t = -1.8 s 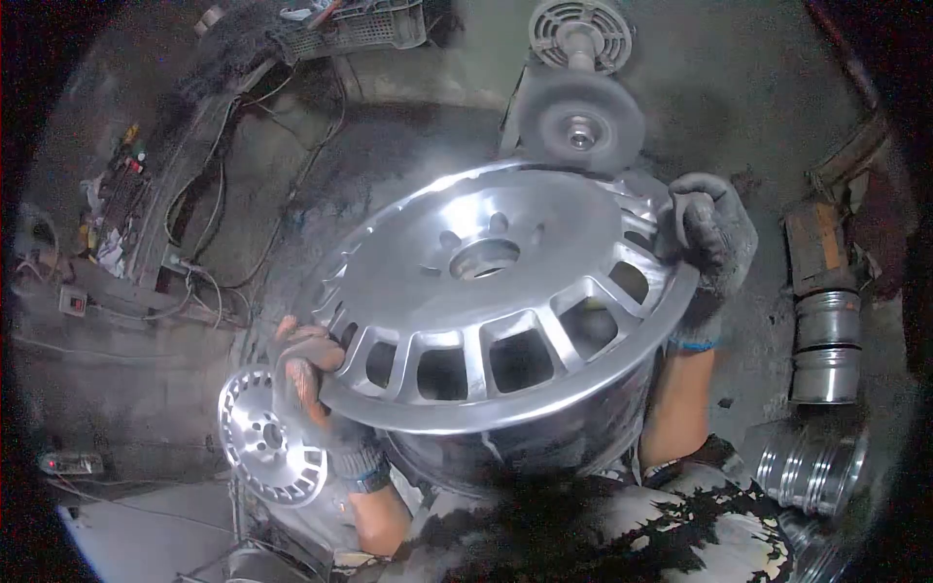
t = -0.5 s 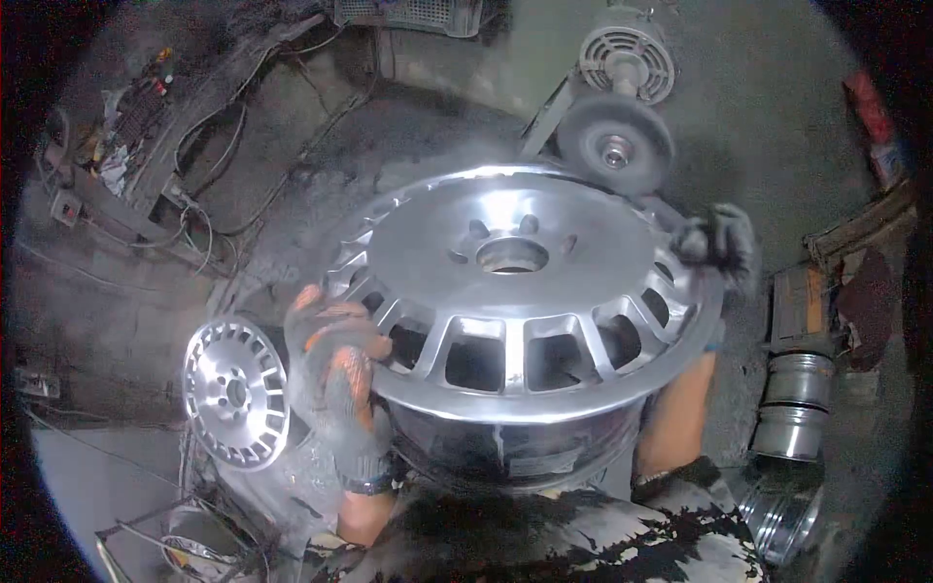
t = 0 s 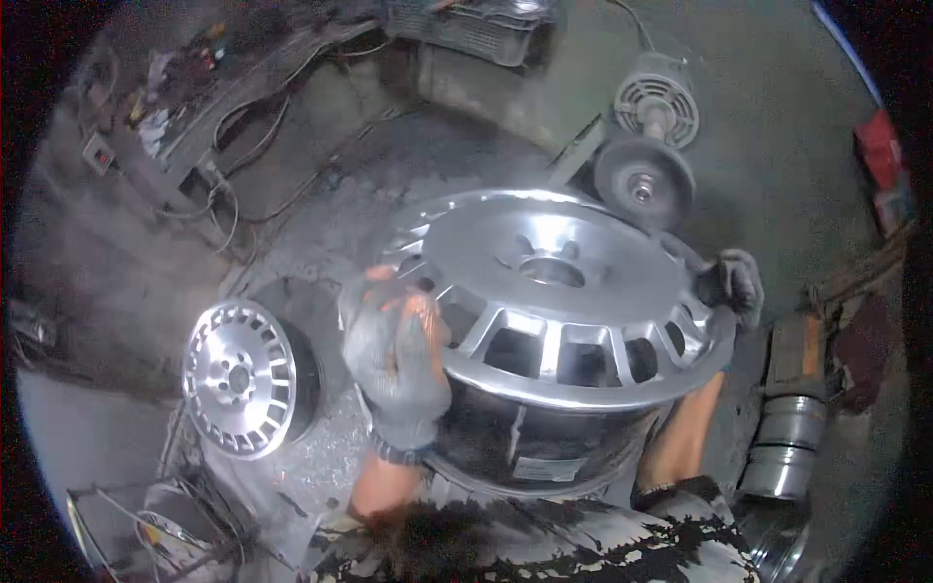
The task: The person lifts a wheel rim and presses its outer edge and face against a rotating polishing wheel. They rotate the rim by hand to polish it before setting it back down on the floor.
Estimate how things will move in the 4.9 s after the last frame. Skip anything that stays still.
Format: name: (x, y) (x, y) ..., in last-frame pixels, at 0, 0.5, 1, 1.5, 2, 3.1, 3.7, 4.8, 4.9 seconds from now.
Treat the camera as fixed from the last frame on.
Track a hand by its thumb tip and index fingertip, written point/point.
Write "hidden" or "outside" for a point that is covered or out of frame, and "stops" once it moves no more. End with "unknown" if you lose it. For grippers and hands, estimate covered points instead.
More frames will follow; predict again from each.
silver alloy wheel rim: (548, 299) (538, 301) (548, 288) (565, 299) (558, 295) (561, 287) (568, 288) (586, 293) (580, 290)
left hand: (415, 305)/(432, 311) (374, 290)/(391, 274) (391, 277)/(409, 285) (396, 297)/(418, 297) (410, 307)/(414, 298) (355, 270)/(360, 238) (366, 252)/(366, 224) (393, 268)/(403, 268) (379, 269)/(392, 258)
right hand: (727, 272)/(724, 259) (748, 282)/(731, 271) (738, 260)/(725, 250) (753, 286)/(739, 273) (749, 276)/(738, 260) (738, 271)/(719, 263) (744, 266)/(725, 264) (763, 310)/(744, 298) (756, 297)/(740, 285)

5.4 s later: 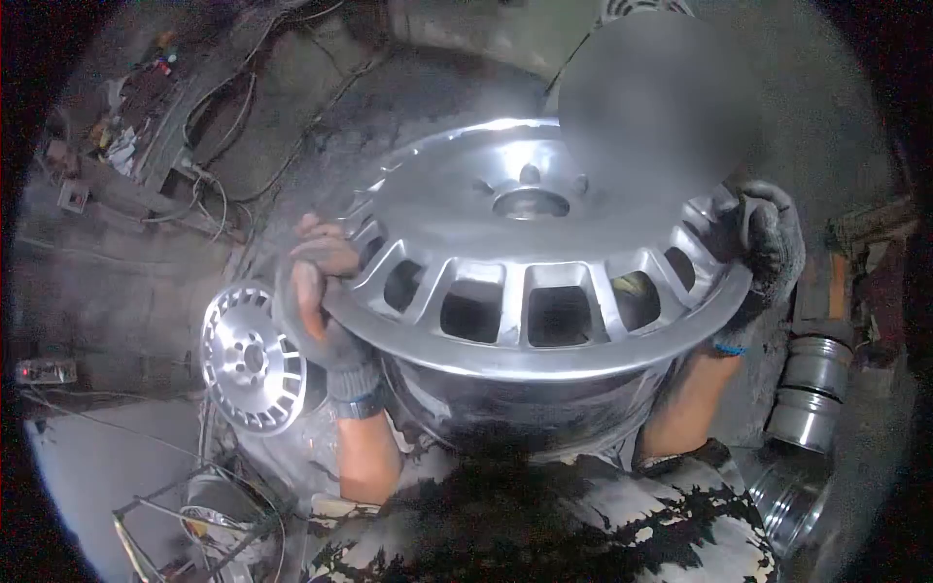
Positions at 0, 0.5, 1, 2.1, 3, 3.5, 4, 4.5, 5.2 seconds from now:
silver alloy wheel rim: (528, 248) (529, 259) (533, 238) (531, 251) (530, 256) (553, 218) (556, 199) (582, 232) (564, 231)
left hand: (320, 267)/(348, 256) (306, 255)/(335, 224) (327, 314)/(357, 282) (370, 341)/(399, 338) (304, 313)/(364, 313) (325, 295)/(349, 300) (320, 274)/(354, 278) (342, 306)/(375, 297) (336, 316)/(369, 307)
right hand: (765, 205)/(753, 190) (781, 288)/(758, 266) (765, 250)/(751, 229) (785, 291)/(783, 263) (781, 221)/(756, 201) (781, 225)/(755, 200) (766, 188)/(747, 176) (805, 277)/(787, 244) (790, 239)/(765, 210)

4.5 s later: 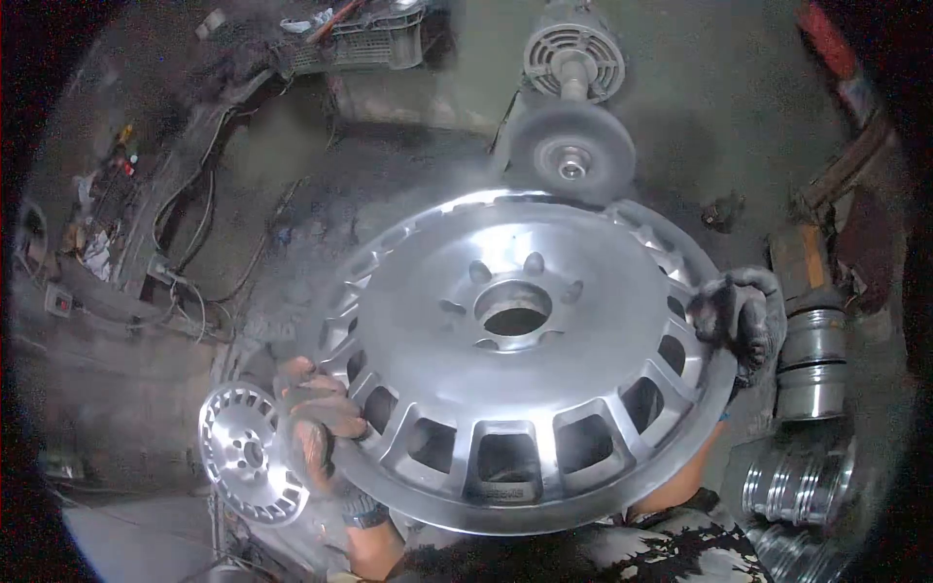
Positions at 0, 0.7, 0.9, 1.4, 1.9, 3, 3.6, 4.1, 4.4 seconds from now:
silver alloy wheel rim: (513, 337) (494, 343) (490, 342) (495, 356) (489, 354) (479, 328) (483, 347) (482, 336) (487, 339)
left hand: (319, 429)/(347, 414) (315, 442)/(343, 426) (319, 435)/(338, 420) (317, 426)/(321, 400) (267, 385)/(278, 338) (263, 394)/(275, 351) (277, 351)/(299, 340) (272, 356)/(301, 359) (282, 363)/(311, 366)
right hand: (757, 305)/(736, 272) (734, 274)/(707, 246) (720, 248)/(697, 227) (680, 201)/(655, 194) (726, 274)/(701, 255) (707, 249)/(684, 231) (737, 326)/(721, 291) (714, 261)/(697, 246) (698, 226)/(670, 217)

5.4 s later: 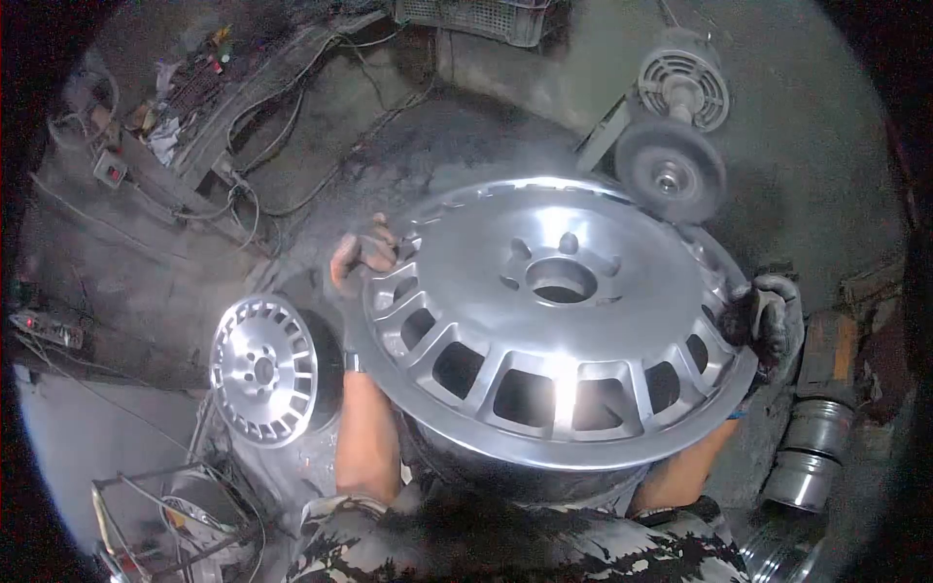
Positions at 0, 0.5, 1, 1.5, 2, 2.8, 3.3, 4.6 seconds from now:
silver alloy wheel rim: (555, 310) (552, 301) (535, 302) (531, 312) (558, 306) (552, 322) (541, 333) (555, 338)
left hand: (349, 244)/(376, 265) (345, 247)/(375, 261) (356, 248)/(382, 263) (351, 279)/(372, 259) (344, 343)/(368, 307) (417, 387)/(425, 374) (338, 323)/(383, 333) (375, 350)/(363, 314)
right hand: (778, 304)/(765, 279) (776, 316)/(765, 287) (782, 317)/(770, 288) (789, 315)/(772, 287) (791, 324)/(770, 297) (753, 249)/(742, 236) (759, 324)/(753, 302) (789, 320)/(781, 292)

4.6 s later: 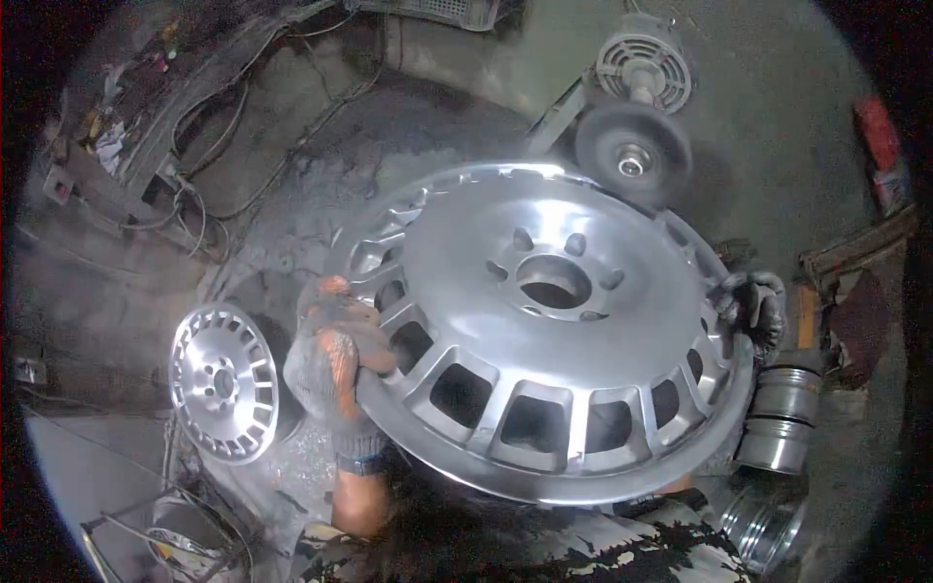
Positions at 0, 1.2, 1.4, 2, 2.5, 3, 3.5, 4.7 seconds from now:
silver alloy wheel rim: (547, 312) (535, 307) (538, 307) (544, 310) (535, 312) (530, 301) (540, 311) (531, 308)
left hand: (357, 343)/(339, 306) (345, 329)/(376, 345) (344, 328)/(375, 343) (339, 342)/(375, 346) (341, 342)/(376, 350) (336, 341)/(369, 335) (311, 280)/(347, 304) (303, 265)/(325, 268)
right hand: (759, 282)/(748, 258) (701, 154)/(703, 144) (700, 153)/(691, 152) (714, 202)/(705, 190) (706, 223)/(695, 207) (696, 206)/(682, 191) (727, 303)/(714, 280) (723, 307)/(701, 289)

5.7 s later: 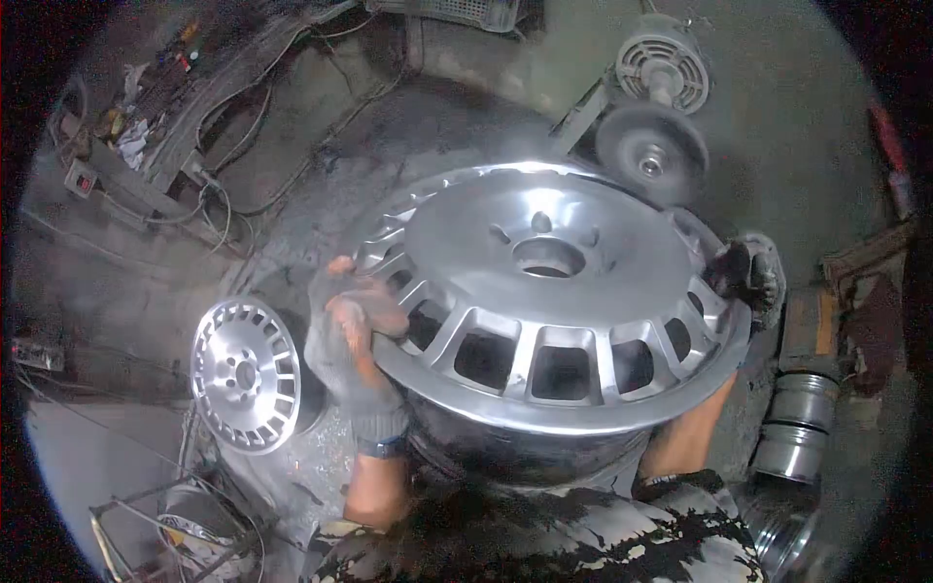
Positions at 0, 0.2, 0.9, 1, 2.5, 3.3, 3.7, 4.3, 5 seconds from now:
silver alloy wheel rim: (545, 293) (551, 307) (551, 295) (552, 294) (559, 292) (554, 284) (560, 286) (557, 285) (580, 287)
left hand: (355, 309)/(353, 266) (345, 286)/(344, 254) (357, 311)/(359, 271) (367, 313)/(377, 279) (396, 335)/(407, 314) (346, 288)/(353, 260) (360, 303)/(379, 284) (338, 289)/(374, 276) (419, 347)/(438, 329)
right hand: (736, 287)/(709, 275) (773, 316)/(748, 298) (761, 257)/(740, 245) (763, 255)/(742, 240) (732, 235)/(717, 230) (733, 253)/(713, 245) (737, 256)/(714, 248) (770, 271)/(745, 253) (778, 280)/(762, 266)

